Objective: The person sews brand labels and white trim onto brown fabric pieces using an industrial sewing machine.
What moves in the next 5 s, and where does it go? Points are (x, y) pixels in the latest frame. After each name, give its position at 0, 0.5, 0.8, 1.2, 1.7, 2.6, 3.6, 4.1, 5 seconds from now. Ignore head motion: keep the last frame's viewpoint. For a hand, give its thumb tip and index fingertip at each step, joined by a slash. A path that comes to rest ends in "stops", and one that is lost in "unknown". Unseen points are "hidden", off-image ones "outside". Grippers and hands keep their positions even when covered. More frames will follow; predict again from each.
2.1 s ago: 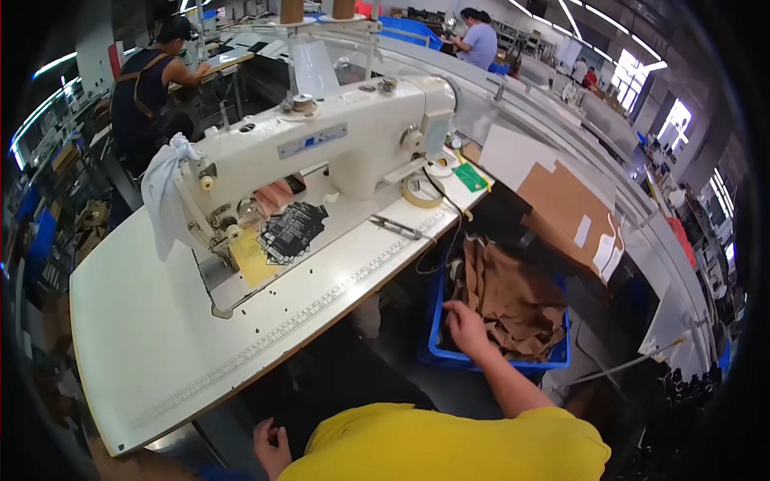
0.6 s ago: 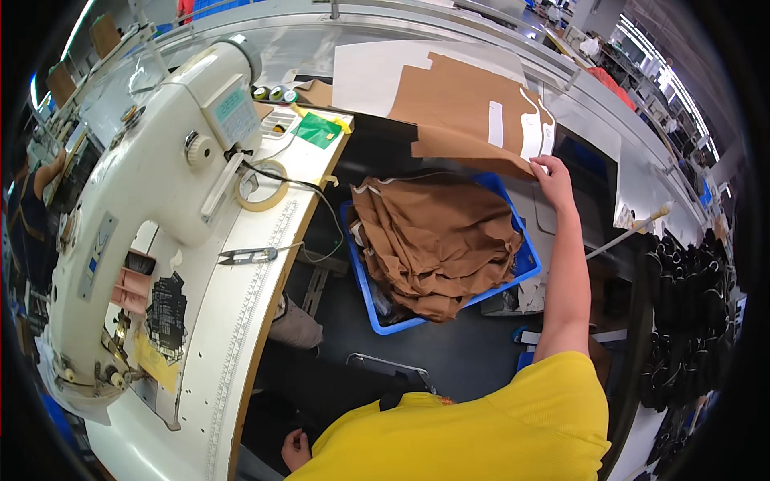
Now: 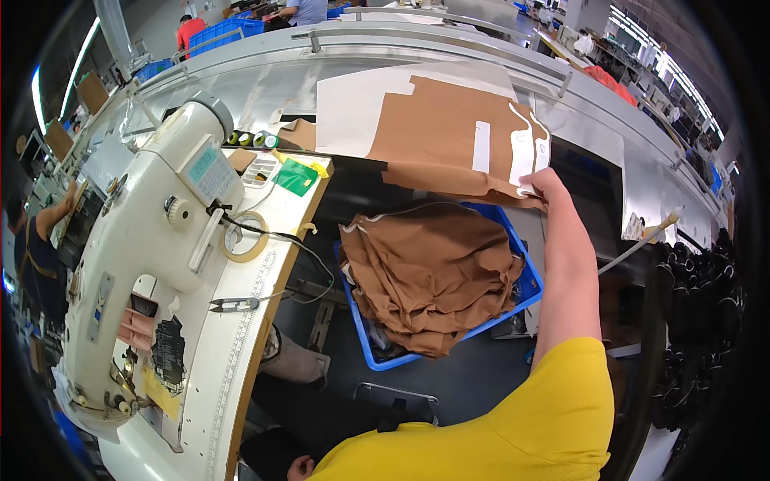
brown fabric panel with white logo patch: (457, 138) (439, 121) (285, 379) outside outside outside outside stops
black printed care label: hidden hidden hidden hidden hidden hidden hidden (177, 288) (171, 410)
left hand: (306, 449)/(303, 444) (363, 363)/(288, 309) (318, 418)/(288, 400) unknown
right hand: (516, 178)/(522, 177) (449, 67)/(454, 79) (345, 436)/(299, 399) outside (160, 476)/(156, 474) (196, 288)/(193, 277) (166, 282)/(164, 276) (170, 290)/(165, 273) (195, 415)/(186, 413)

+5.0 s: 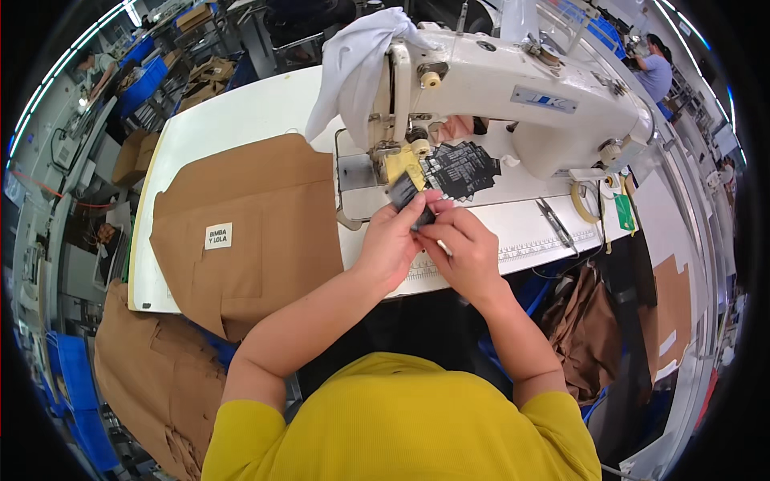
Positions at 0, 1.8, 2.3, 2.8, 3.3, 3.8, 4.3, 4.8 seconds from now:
black printed care label: (410, 201) (377, 251) (379, 276) (377, 281) (380, 283) (380, 284) (378, 283) (328, 218)
left hand: (419, 194)/(437, 196) (384, 239)/(401, 243) (398, 270)/(413, 281) (398, 275)/(408, 289) (401, 275)/(410, 300) (399, 273)/(408, 301) (398, 274)/(405, 292) (324, 210)/(318, 211)
right hand: (427, 232)/(431, 225) (395, 249)/(383, 224) (398, 247)/(388, 232) (398, 258)/(389, 242) (399, 258)/(391, 246) (395, 259)/(390, 253) (395, 256)/(391, 253) (381, 238)/(376, 222)

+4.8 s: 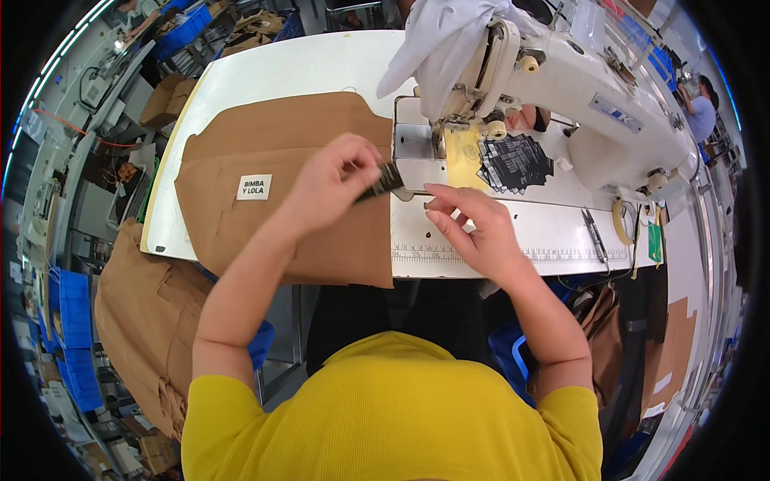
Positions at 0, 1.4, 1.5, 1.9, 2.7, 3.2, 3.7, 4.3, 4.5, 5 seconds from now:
brown fabric panel with white logo patch: (289, 186) (333, 189) stops
black printed care label: (378, 184) (399, 157) (397, 156) (395, 167) (415, 180) stops
left hand: (376, 174)/(369, 174) (410, 146)/(403, 147) (407, 146)/(400, 146) (402, 157)/(396, 158) (422, 169)/(415, 167) stops
right hand: (432, 215)/(431, 197) (448, 193)/(453, 186) (448, 198)/(454, 189) (480, 312)/(478, 297) (463, 191)/(463, 186) (462, 191)/(473, 184) (462, 187)/(473, 183) (460, 193)/(463, 181) (460, 196)/(462, 184) (458, 199)/(458, 185)

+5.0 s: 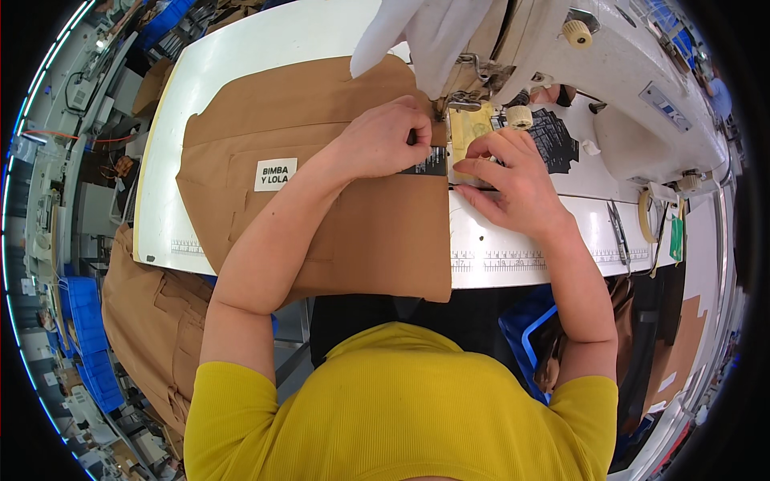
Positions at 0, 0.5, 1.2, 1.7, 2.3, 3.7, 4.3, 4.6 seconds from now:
black printed care label: (417, 162) (417, 162) (417, 162) (417, 163) (416, 163) (424, 140) (430, 138) (433, 139)
left hand: (423, 150)/(413, 147) (424, 150)/(412, 147) (423, 149)/(414, 148) (423, 150)/(413, 147) (423, 150)/(413, 147) (421, 164)/(431, 141) stops

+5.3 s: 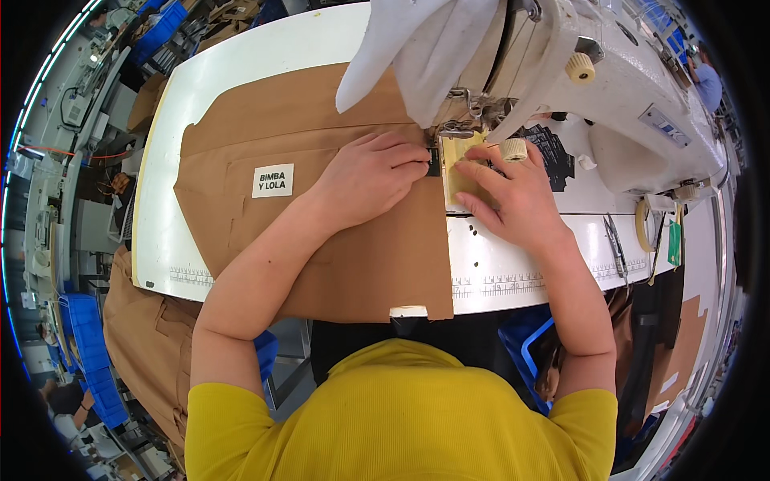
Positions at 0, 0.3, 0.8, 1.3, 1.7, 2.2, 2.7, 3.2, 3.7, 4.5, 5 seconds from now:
brown fabric panel with white logo patch: (318, 190) (318, 191) (317, 192) (314, 190) (316, 190) (317, 191) (319, 188) (319, 168) (314, 170) (286, 194) (279, 197)
black printed care label: (431, 162) (431, 163) (430, 158) (427, 154) hidden hidden hidden hidden hidden (356, 175) (356, 175)
left hand: (406, 178)/(423, 169) (409, 178)/(420, 170) (417, 199)/(429, 171) (414, 198)/(425, 169) (417, 196)/(427, 168) (415, 196)/(425, 167) (416, 189)/(426, 160) (412, 158)/(416, 136) (404, 165)/(411, 138) (347, 281)/(338, 243) (358, 278)/(345, 260)
right hand: (465, 198)/(465, 169) (463, 201)/(462, 174) (450, 211)/(448, 173) (447, 210)/(445, 171) (447, 210)/(445, 170) (445, 209)/(446, 169) (444, 201)/(447, 163) (443, 194)/(448, 157) (444, 195)/(446, 164) (554, 240)/(563, 257) (579, 252)/(582, 250)

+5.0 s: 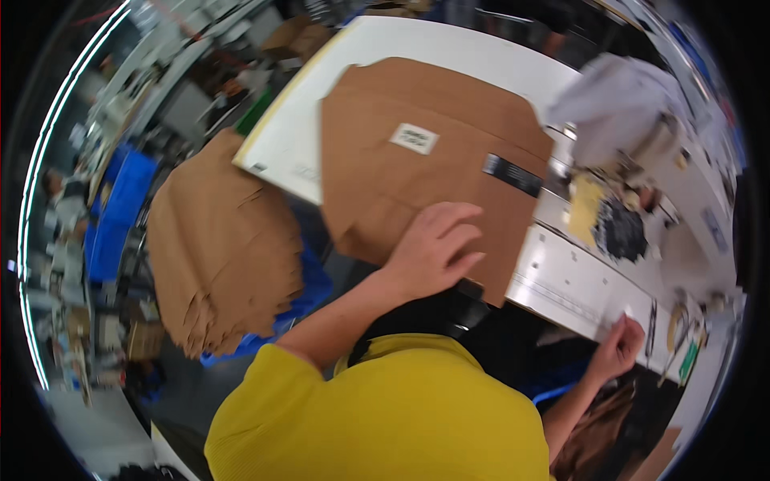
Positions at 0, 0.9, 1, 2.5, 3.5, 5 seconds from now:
plain brown fabric panel: (223, 240) (208, 254) (207, 255) (206, 253) (191, 240) (341, 134)
left hand: (469, 254)/(471, 233) (209, 296)/(197, 271) (204, 296)/(195, 274) (141, 302)/(150, 306) (160, 303)/(162, 309) (499, 97)/(488, 85)
right hand: (622, 319)/(624, 318) (599, 269)/(598, 279) (600, 272)/(598, 281) (559, 271)/(561, 284) (572, 262)/(573, 272) (455, 209)/(463, 221)

